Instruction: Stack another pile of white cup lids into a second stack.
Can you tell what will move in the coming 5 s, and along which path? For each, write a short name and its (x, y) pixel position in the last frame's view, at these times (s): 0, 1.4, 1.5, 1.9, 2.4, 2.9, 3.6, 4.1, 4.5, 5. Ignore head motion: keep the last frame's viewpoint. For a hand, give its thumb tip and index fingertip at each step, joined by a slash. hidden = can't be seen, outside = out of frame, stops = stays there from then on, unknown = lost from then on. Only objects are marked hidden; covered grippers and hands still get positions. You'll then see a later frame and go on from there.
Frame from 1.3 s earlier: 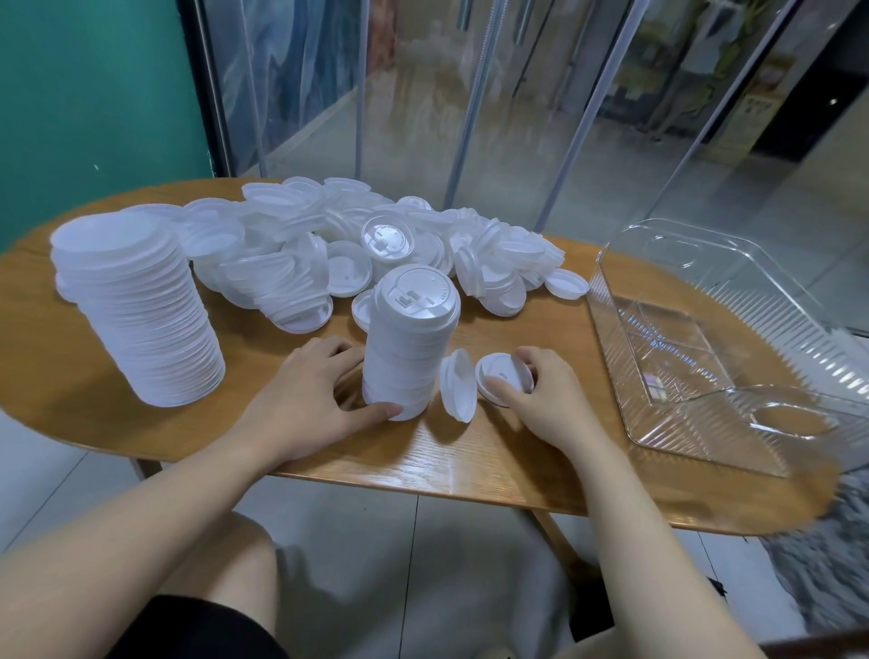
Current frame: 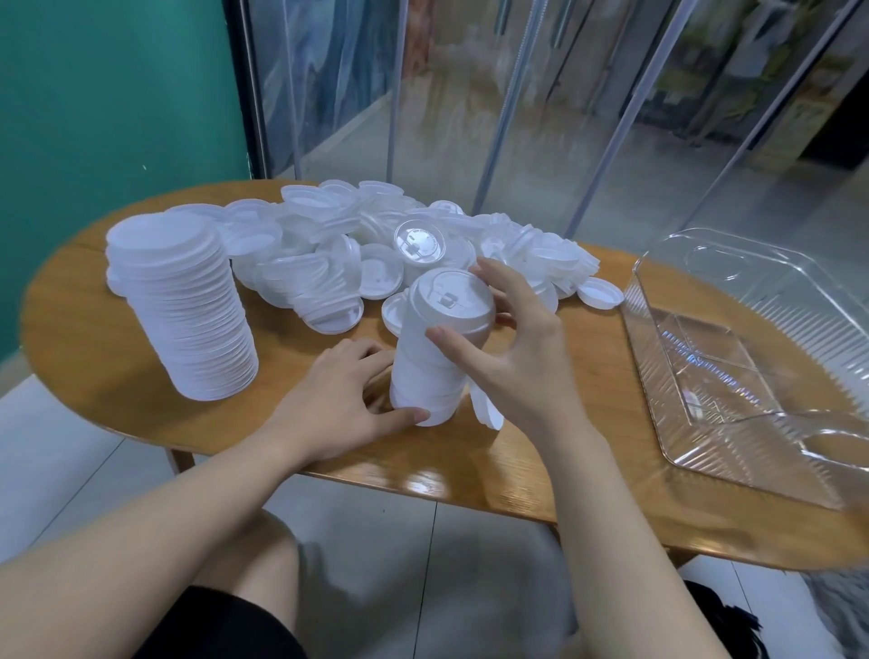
tall stack of white cup lids: (437, 353) (437, 353) (437, 353) (437, 353) (437, 353) (437, 353) (440, 347) (438, 347) (365, 353) (278, 339)
white cup lid: (486, 406) (530, 349) (549, 302) (471, 278) (456, 296) (457, 289) (455, 296) (456, 297) (373, 297) (270, 277)
left hand: (426, 409)/(416, 358) (425, 411)/(417, 362) (425, 412)/(415, 363) (424, 410)/(414, 360) (425, 410)/(416, 360) (424, 407)/(415, 361) (425, 407)/(414, 361) (422, 419)/(415, 360) (334, 441)/(331, 378) (255, 461)/(252, 399)
right hand: (430, 333)/(476, 262) (506, 372)/(529, 333) (521, 319)/(545, 278) (440, 298)/(489, 238) (426, 331)/(469, 269) (426, 330)/(477, 255) (413, 342)/(482, 255) (432, 415)/(455, 355) (373, 419)/(381, 359) (297, 407)/(308, 362)

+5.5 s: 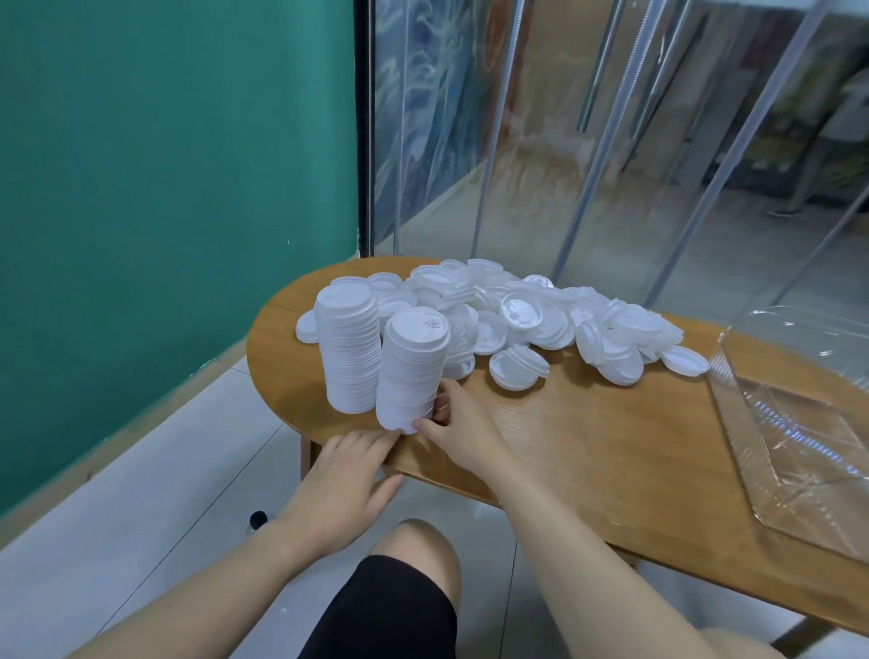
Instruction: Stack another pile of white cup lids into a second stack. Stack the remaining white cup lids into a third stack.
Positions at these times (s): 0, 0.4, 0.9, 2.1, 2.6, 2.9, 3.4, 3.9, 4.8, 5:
short stack of white cup lids: (530, 360) (530, 360) (531, 356) (561, 444) stops
white cup lid: hidden hidden (515, 364) (527, 381) (525, 394) (513, 416) (522, 407) (570, 438) stops
left hand: (404, 472)/(403, 429) (483, 481)/(483, 452) (517, 397)/(509, 365) (520, 390)/(519, 393) (505, 377)/(502, 365) (495, 392)/(505, 388) (540, 429)/(519, 380) (579, 450)/(569, 413) (579, 457)/(567, 418) (563, 413)/(552, 395)
right hand: (419, 421)/(427, 392) (526, 382)/(541, 372) (526, 364)/(538, 346) (569, 468)/(582, 413) (554, 464)/(569, 421) (551, 464)/(568, 420) (563, 472)/(572, 421) stops

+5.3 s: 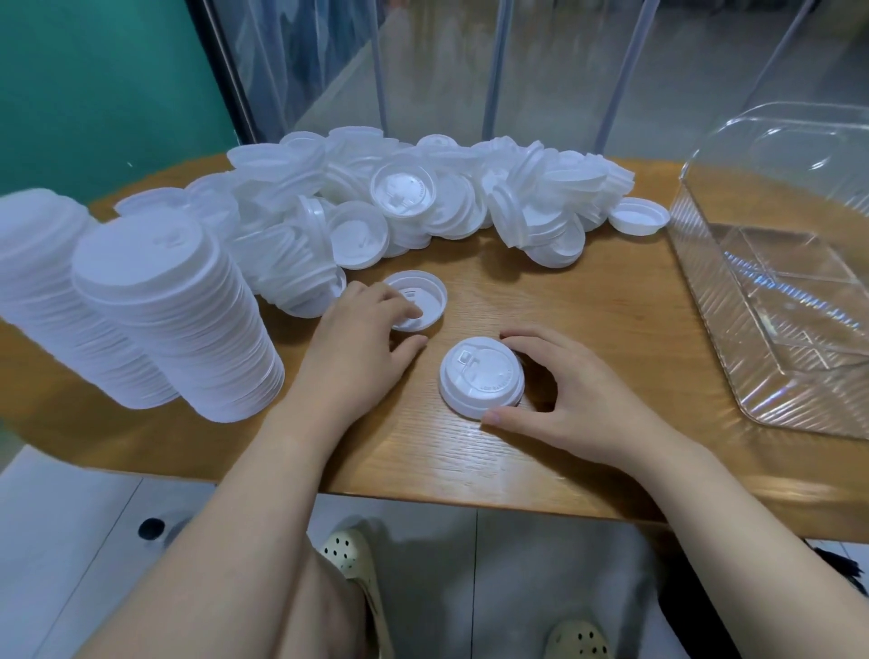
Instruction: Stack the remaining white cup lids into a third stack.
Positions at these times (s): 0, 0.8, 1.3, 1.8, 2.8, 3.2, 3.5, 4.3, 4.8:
white cup lid: (414, 300) (453, 337) (480, 358) (485, 363) (537, 344) stops
white cup lid: hidden hidden hidden hidden hidden hidden (310, 217) (410, 257) (435, 298)
white cup lid: hidden hidden hidden hidden hidden hidden hidden (387, 282) (388, 317)
left hand: (424, 332)/(421, 313) (429, 322)/(430, 312) (462, 351)/(462, 333) (466, 355)/(472, 342) (339, 256)/(316, 221) (336, 241)/(314, 208) (318, 244)/(313, 229) (421, 247)/(411, 207) (434, 312)/(429, 276)
right hand: (485, 417)/(491, 344) (478, 412)/(490, 339) (480, 411)/(485, 338) (478, 410)/(484, 335) (477, 395)/(490, 343) (474, 394)/(493, 347) (476, 394)/(492, 347) stops

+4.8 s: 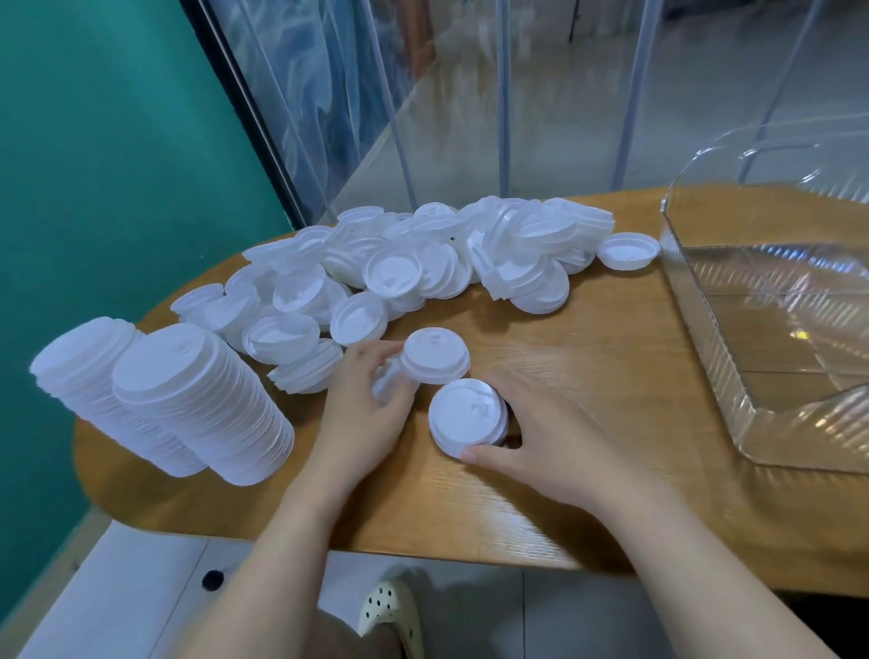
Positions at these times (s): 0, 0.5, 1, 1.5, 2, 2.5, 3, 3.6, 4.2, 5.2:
white cup lid: (434, 355) (445, 355) (484, 385) (500, 394) (501, 397) (501, 396) (489, 398) stops
white cup lid: hidden hidden (483, 268) (483, 268) (483, 268) (483, 268) (483, 268) (472, 261) (561, 347) (522, 346)
left hand: (417, 375)/(410, 343) (459, 376)/(438, 317) (488, 412)/(471, 354) (512, 419)/(494, 357) (522, 426)/(500, 361) (518, 427)/(495, 356) (520, 439)/(498, 375) (493, 447)/(471, 363) (499, 451)/(478, 364) (498, 444)/(479, 363)
right hand: (460, 453)/(469, 392) (480, 445)/(489, 378) (484, 441)/(491, 367) (490, 445)/(500, 365) (493, 451)/(502, 370) (499, 450)/(504, 363) (554, 313)/(558, 294) (486, 273)/(486, 275) (595, 336)/(599, 337) (509, 366)/(529, 323)

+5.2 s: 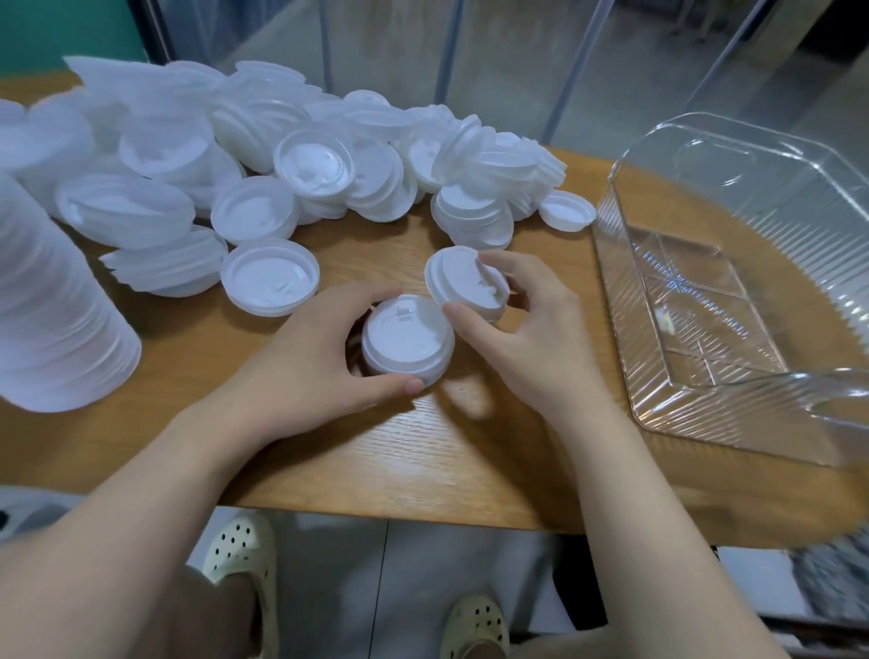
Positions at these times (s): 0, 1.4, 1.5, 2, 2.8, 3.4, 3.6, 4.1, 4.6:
white cup lid: (467, 284) (408, 329) (408, 328) (410, 330) (410, 330) hidden hidden hidden hidden
small bunch of white cup lids: (468, 202) (468, 202) (468, 202) (468, 202) (463, 207) (413, 306) (408, 324) stops
white cup lid: hidden hidden hidden hidden hidden (465, 300) (450, 283) (450, 283) (464, 292)
right hand: (450, 304)/(477, 260) (402, 360)/(406, 306) (400, 361)/(405, 305) (471, 247)/(482, 223) (441, 215)/(482, 200) (411, 343)/(439, 276) (404, 368)/(430, 295) (410, 377)/(425, 299) (458, 322)/(479, 264)

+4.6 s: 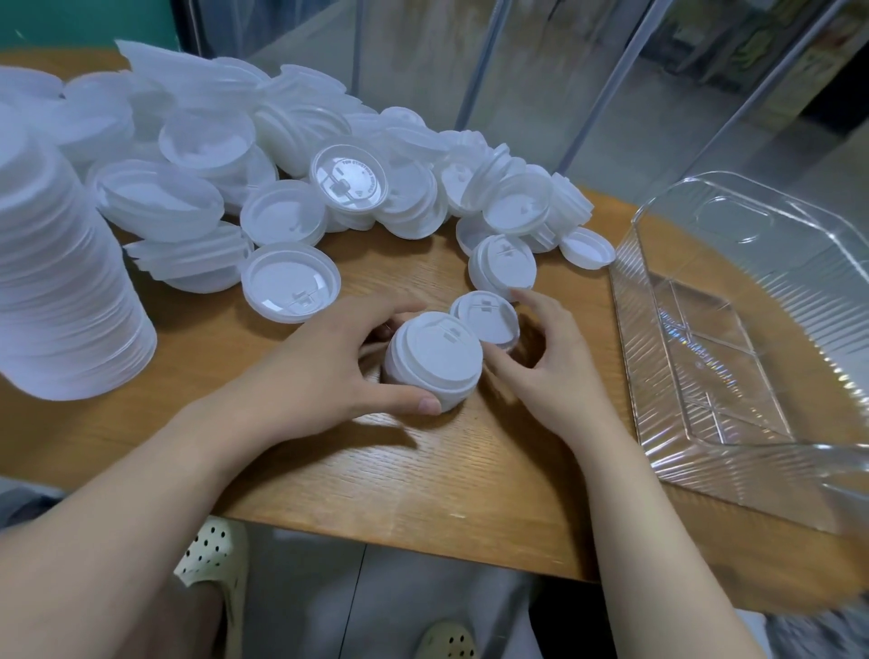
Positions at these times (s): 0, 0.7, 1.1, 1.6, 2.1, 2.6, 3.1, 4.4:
white cup lid: (486, 319) (454, 332) (439, 344) (442, 346) (442, 346) (442, 346) hidden hidden
small bunch of white cup lids: (506, 262) (506, 262) (506, 262) (506, 262) (511, 265) (478, 293) (441, 340) (436, 349)
white cup lid: hidden hidden hidden hidden (489, 269) (489, 269) (489, 269) (460, 306)
right hand: (477, 348)/(503, 293) (451, 374)/(471, 308) (436, 390)/(437, 338) (492, 303)/(538, 262) (494, 280)/(530, 250) (480, 321)/(515, 273) (434, 383)/(457, 308) (445, 347)/(479, 289)

